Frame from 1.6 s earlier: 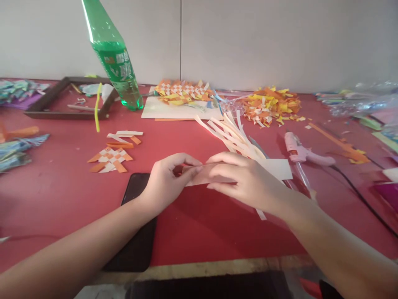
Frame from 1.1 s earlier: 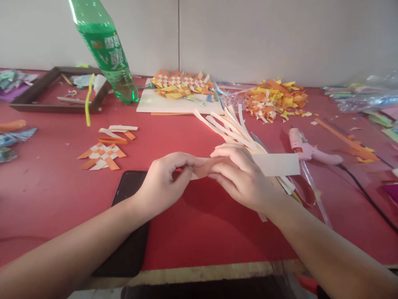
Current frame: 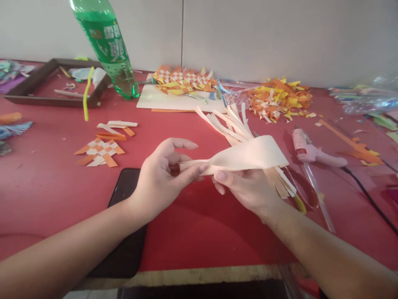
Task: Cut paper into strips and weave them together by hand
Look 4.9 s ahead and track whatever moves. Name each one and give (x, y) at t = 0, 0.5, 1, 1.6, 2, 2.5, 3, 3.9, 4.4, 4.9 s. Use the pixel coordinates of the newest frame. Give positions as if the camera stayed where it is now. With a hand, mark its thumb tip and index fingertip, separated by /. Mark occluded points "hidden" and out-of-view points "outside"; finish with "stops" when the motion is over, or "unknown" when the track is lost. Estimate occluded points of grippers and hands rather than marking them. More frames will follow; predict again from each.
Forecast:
wide cream paper strip: (249, 154) (281, 154) (282, 151) (283, 149) (283, 149) (280, 156) (280, 159) (276, 149) (272, 136) (258, 124)
left hand: (206, 166)/(193, 151) (209, 167)/(202, 166) (209, 165)/(205, 167) (211, 164)/(206, 171) (210, 165)/(204, 170) (216, 175)/(206, 174) (213, 174)/(207, 178) (213, 178)/(208, 164) (212, 172)/(204, 173) (215, 183)/(205, 190)
right hand: (213, 172)/(207, 172) (214, 167)/(211, 166) (216, 161)/(215, 165) (218, 159)/(214, 164) (218, 159)/(216, 164) (214, 166)/(212, 174) (212, 167)/(210, 176) (217, 161)/(215, 167) (213, 166)/(213, 173) (213, 171)/(218, 176)

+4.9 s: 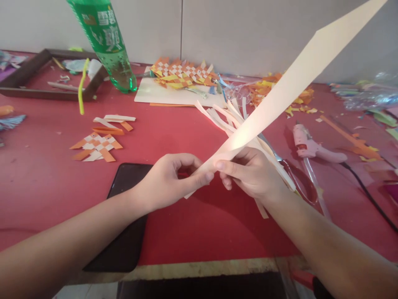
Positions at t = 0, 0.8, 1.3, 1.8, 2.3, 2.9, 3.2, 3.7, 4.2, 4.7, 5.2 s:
wide cream paper strip: (261, 116) (245, 127) (234, 130) (227, 137) (219, 148) (211, 159) (209, 169) (201, 185) (198, 191) (189, 203) (185, 212)
left hand: (215, 177)/(204, 185) (214, 174)/(210, 187) (215, 175)/(212, 190) (213, 171)/(211, 189) (212, 170)/(199, 185) (211, 166)/(206, 178) (211, 169)/(197, 186) (211, 170)/(196, 184) (211, 173)/(200, 182) (212, 173)/(198, 183) (212, 175)/(201, 182)
right hand: (214, 165)/(218, 171) (218, 157)/(222, 164) (213, 166)/(215, 172) (219, 154)/(223, 162) (213, 167)/(213, 171) (212, 164)/(218, 171) (213, 164)/(214, 167) (213, 168)/(212, 171) (216, 164)/(221, 171) (219, 157)/(227, 165) (212, 168)/(218, 173)

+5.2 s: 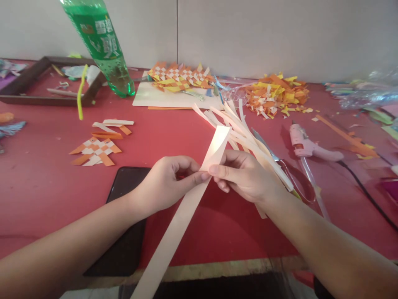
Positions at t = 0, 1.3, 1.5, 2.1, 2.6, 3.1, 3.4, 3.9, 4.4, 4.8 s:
wide cream paper strip: (183, 214) (187, 226) (188, 228) (189, 229) (187, 232) (221, 198) (239, 217) (239, 222) (238, 234) (241, 232)
left hand: (210, 177)/(199, 184) (207, 169)/(193, 185) (207, 171)/(192, 188) (210, 173)/(196, 187) (207, 166)/(201, 178) (188, 142)/(181, 153) (208, 167)/(199, 168) (207, 164)/(207, 170) (215, 178)/(208, 184) (211, 172)/(209, 182)
right hand: (209, 169)/(215, 174) (210, 162)/(215, 168) (210, 163)/(220, 168) (214, 157)/(223, 162) (210, 162)/(214, 169) (209, 162)/(211, 170) (207, 166)/(212, 173) (211, 162)/(213, 169) (209, 170)/(214, 173) (210, 169)/(215, 174)

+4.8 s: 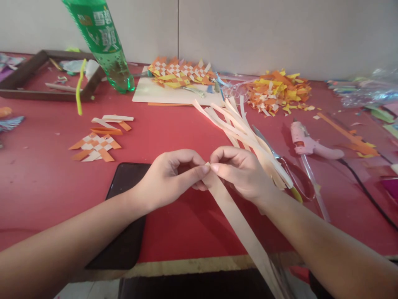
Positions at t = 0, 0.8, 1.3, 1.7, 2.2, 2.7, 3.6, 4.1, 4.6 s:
wide cream paper strip: (241, 228) (224, 194) (209, 176) (199, 163) (179, 141) (133, 119) (210, 186) (237, 205) (240, 224)
left hand: (212, 168)/(209, 178) (186, 132)/(183, 143) (206, 153)/(204, 162) (202, 150)/(201, 159) (193, 140)/(190, 153) (155, 115)/(148, 126) (220, 184)/(213, 184) (203, 153)/(194, 156) (208, 165)/(205, 168)
right hand: (210, 165)/(215, 170) (211, 167)/(216, 169) (211, 166)/(216, 170) (212, 167)/(215, 170) (210, 167)/(214, 169) (220, 165)/(223, 168) (207, 166)/(212, 174) (212, 162)/(215, 165) (210, 162)/(212, 165)

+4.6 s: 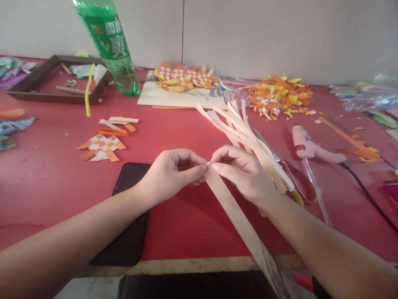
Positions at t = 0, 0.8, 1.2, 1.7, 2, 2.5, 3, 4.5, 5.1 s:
wide cream paper strip: (241, 224) (241, 234) (237, 231) (232, 197) (229, 197) (202, 167) (161, 128) (178, 134) (166, 132)
left hand: (210, 167)/(207, 169) (212, 170)/(209, 175) (211, 162)/(207, 169) (186, 134)/(178, 135) (216, 175)/(213, 170) (186, 132)/(183, 142) (186, 133)/(184, 142) (190, 137)/(185, 142) (163, 121)/(153, 131)
right hand: (212, 164)/(214, 167) (213, 168)/(217, 172) (214, 165)/(217, 169) (215, 166)/(217, 168) (215, 168)/(219, 170) (211, 167)/(215, 169) (213, 168)/(216, 171) (210, 167)/(214, 169) (233, 158)/(239, 163)

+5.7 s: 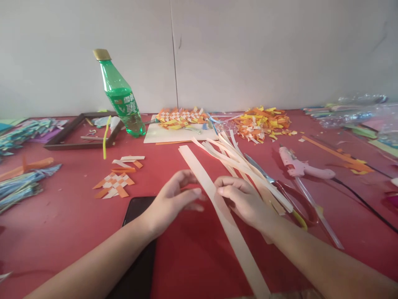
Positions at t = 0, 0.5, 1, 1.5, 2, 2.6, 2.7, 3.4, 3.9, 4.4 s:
wide cream paper strip: (225, 218) (225, 217) (235, 230) (228, 236) (230, 249) (226, 254) (227, 254) (229, 248) stops
left hand: (202, 188)/(202, 177) (183, 171)/(177, 158) (192, 185)/(193, 191) (185, 171)/(193, 178) (209, 196)/(205, 200) (206, 195)/(204, 203) (206, 195)/(204, 203) (203, 187)/(200, 197) (202, 186)/(199, 197) (205, 188)/(202, 199)
right hand: (217, 189)/(222, 200) (218, 198)/(226, 207) (209, 192)/(202, 219) (209, 200)/(216, 204) (206, 191)/(207, 193) (206, 194)/(208, 198) (207, 195)/(209, 199) (207, 191)/(213, 197) (207, 190)/(214, 196) (209, 188)/(214, 195)

